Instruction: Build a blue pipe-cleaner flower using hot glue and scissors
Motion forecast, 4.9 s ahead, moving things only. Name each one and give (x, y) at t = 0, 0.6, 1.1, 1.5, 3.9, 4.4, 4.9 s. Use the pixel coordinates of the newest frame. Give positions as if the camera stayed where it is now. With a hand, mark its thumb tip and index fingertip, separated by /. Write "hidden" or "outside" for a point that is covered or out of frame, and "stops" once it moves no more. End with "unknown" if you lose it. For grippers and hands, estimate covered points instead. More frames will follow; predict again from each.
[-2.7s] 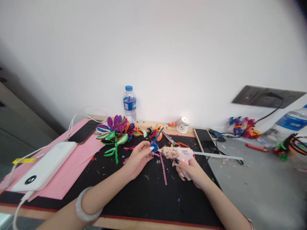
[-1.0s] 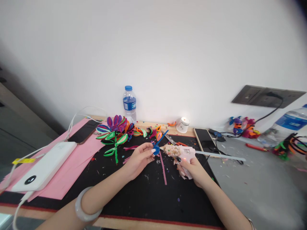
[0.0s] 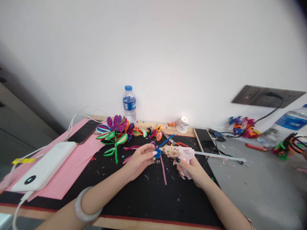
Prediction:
coiled blue pipe cleaner: (158, 152) (158, 152) (158, 152) (158, 152) (161, 157) (166, 185) (165, 182)
pink hot glue gun: (184, 155) (186, 154) (187, 154) (188, 153) (233, 154) stops
left hand: (156, 153)/(156, 149) (156, 153)/(155, 148) (156, 153)/(156, 149) (156, 153)/(155, 149) (160, 158)/(158, 154) (164, 186)/(165, 178) (165, 182)/(164, 175)
right hand: (177, 159)/(175, 159) (178, 157)/(177, 161) (178, 157)/(178, 161) (180, 156)/(178, 160) (249, 149)/(253, 144) (178, 169)/(183, 176) (176, 176)/(183, 180)

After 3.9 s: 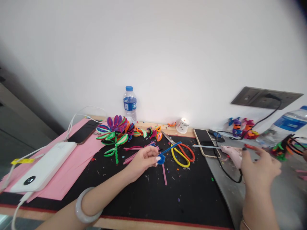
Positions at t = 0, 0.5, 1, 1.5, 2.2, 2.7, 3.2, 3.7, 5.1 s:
coiled blue pipe cleaner: (162, 158) (166, 186) (166, 182) (166, 176) (164, 165) (164, 162) (162, 159) stops
left hand: (161, 158)/(159, 154) (165, 187)/(166, 179) (165, 182)/(165, 175) (165, 176)/(164, 170) (163, 165)/(162, 160) (162, 162)/(160, 157) (161, 159)/(160, 155) (161, 158)/(159, 154) (161, 159)/(161, 152)
right hand: (248, 150)/(252, 145) (178, 169)/(183, 177) (177, 177)/(184, 181) (174, 172)/(178, 181) (170, 161)/(176, 170) (172, 161)/(178, 169) (171, 161)/(177, 169) (168, 162)/(172, 170) (168, 162)/(171, 169)

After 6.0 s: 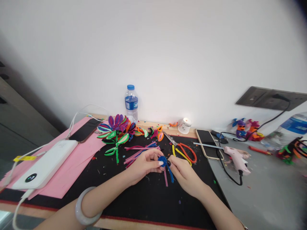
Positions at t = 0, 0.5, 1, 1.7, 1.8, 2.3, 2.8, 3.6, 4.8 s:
left hand: (164, 163)/(163, 156) (164, 162)/(163, 156) (163, 162)/(162, 155) (163, 162)/(162, 155) (163, 161)/(162, 155) (164, 162)/(163, 155) (162, 160)/(161, 153) (162, 160)/(161, 154) (160, 156)/(160, 151)
right hand: (169, 163)/(172, 171) (169, 164)/(172, 172) (170, 164)/(171, 171) (169, 165)/(170, 172) (168, 164)/(170, 172) (168, 163)/(170, 171) (168, 163)/(171, 170) (167, 163)/(171, 169) (167, 161)/(166, 158)

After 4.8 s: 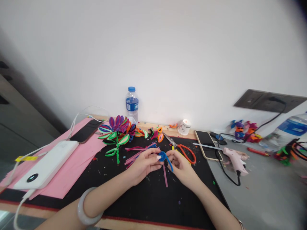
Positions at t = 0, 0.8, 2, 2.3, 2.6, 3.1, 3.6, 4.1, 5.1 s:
coiled blue pipe cleaner: (163, 156) (164, 158) (164, 162) (164, 162) (162, 157) (161, 158) (161, 160) (161, 160) (159, 155)
left hand: (160, 157)/(161, 152) (163, 161)/(162, 160) (164, 164)/(164, 158) (165, 163)/(165, 157) (161, 159)/(162, 153) (162, 158)/(161, 153) (163, 161)/(163, 157) (163, 160)/(162, 157) (160, 156)/(159, 152)
right hand: (167, 162)/(166, 158) (166, 163)/(167, 165) (175, 154)/(169, 167) (179, 151)/(171, 169) (188, 149)/(175, 164) (180, 150)/(181, 154) (172, 160)/(175, 165) (169, 163)/(172, 168) (173, 157)/(180, 166)

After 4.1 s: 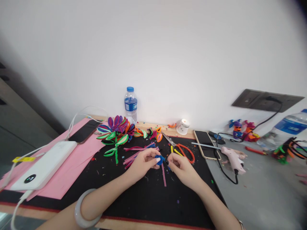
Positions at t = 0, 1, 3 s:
coiled blue pipe cleaner: (160, 160) (158, 155) (154, 148)
pink hot glue gun: (233, 157) (233, 157) (217, 144)
left hand: (162, 160)/(161, 156) (158, 155)/(158, 151) (153, 150)/(151, 148)
right hand: (167, 162)/(171, 167) (171, 157)/(179, 165) (204, 148)/(199, 146)

